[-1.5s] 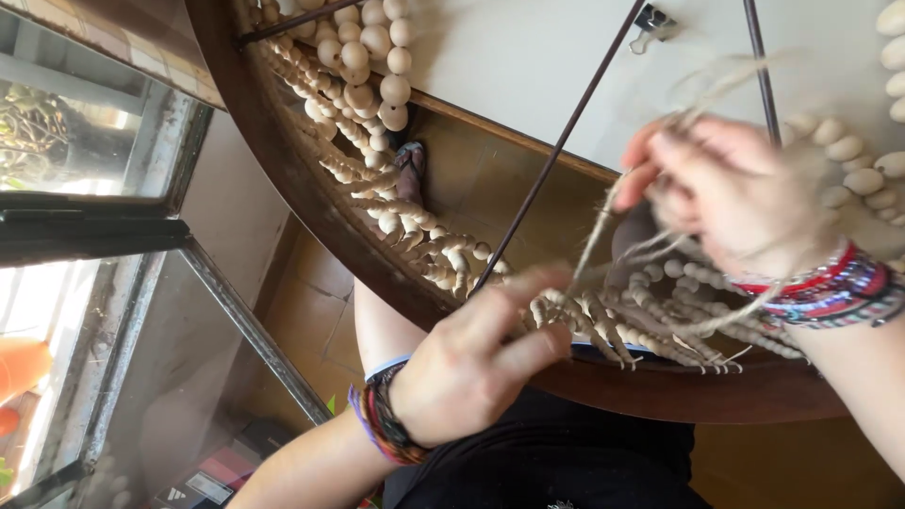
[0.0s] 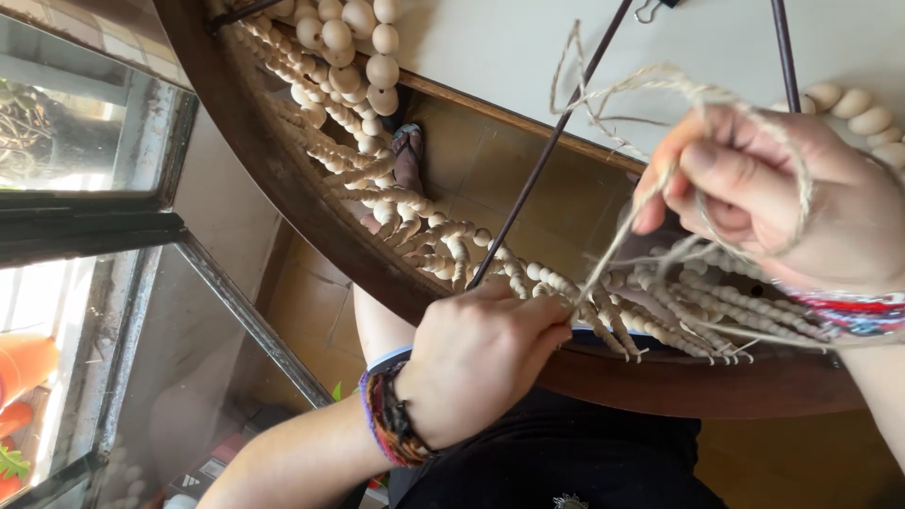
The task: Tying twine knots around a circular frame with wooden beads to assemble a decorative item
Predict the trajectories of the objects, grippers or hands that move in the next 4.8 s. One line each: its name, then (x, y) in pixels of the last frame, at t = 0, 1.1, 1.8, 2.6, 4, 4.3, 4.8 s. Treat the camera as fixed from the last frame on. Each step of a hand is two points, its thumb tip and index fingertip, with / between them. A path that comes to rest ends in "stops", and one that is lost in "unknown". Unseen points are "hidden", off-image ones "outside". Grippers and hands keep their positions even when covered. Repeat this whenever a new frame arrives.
jute twine threaded on a needle: (653, 177) (607, 219) (596, 308) (579, 315) (594, 377) (596, 376) (620, 370)
left hand: (565, 336)/(548, 326) (560, 347)/(543, 340) (567, 342)/(547, 344) (568, 353)/(542, 366) (560, 383)/(549, 385) (561, 386)/(552, 384) (576, 370)/(575, 361)
right hand: (685, 156)/(657, 195) (663, 346)/(641, 347) (644, 350)/(645, 353) (595, 375)/(599, 377) (565, 322)/(568, 333) (569, 331)/(565, 335) (579, 277)/(569, 275)

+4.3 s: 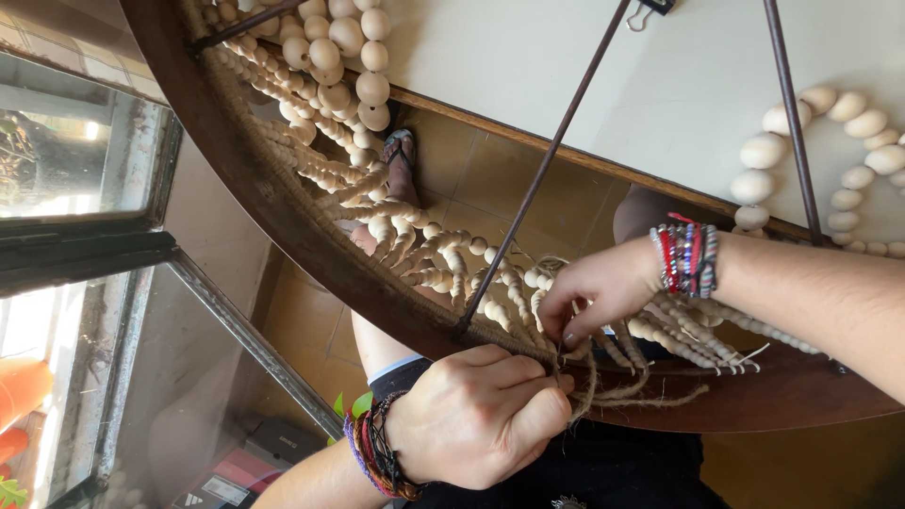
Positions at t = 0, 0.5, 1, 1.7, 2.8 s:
jute twine threaded on a needle: (594, 392) (618, 392) (597, 378) (597, 376) (629, 374)
left hand: (559, 411)/(551, 406) (573, 396)/(573, 386) (574, 405)/(577, 395) (578, 369)/(573, 371) (578, 392)/(578, 392)
right hand: (565, 342)/(562, 346) (573, 296)/(563, 294) (575, 336)/(573, 332) (581, 251)/(564, 263) (593, 287)/(550, 246)

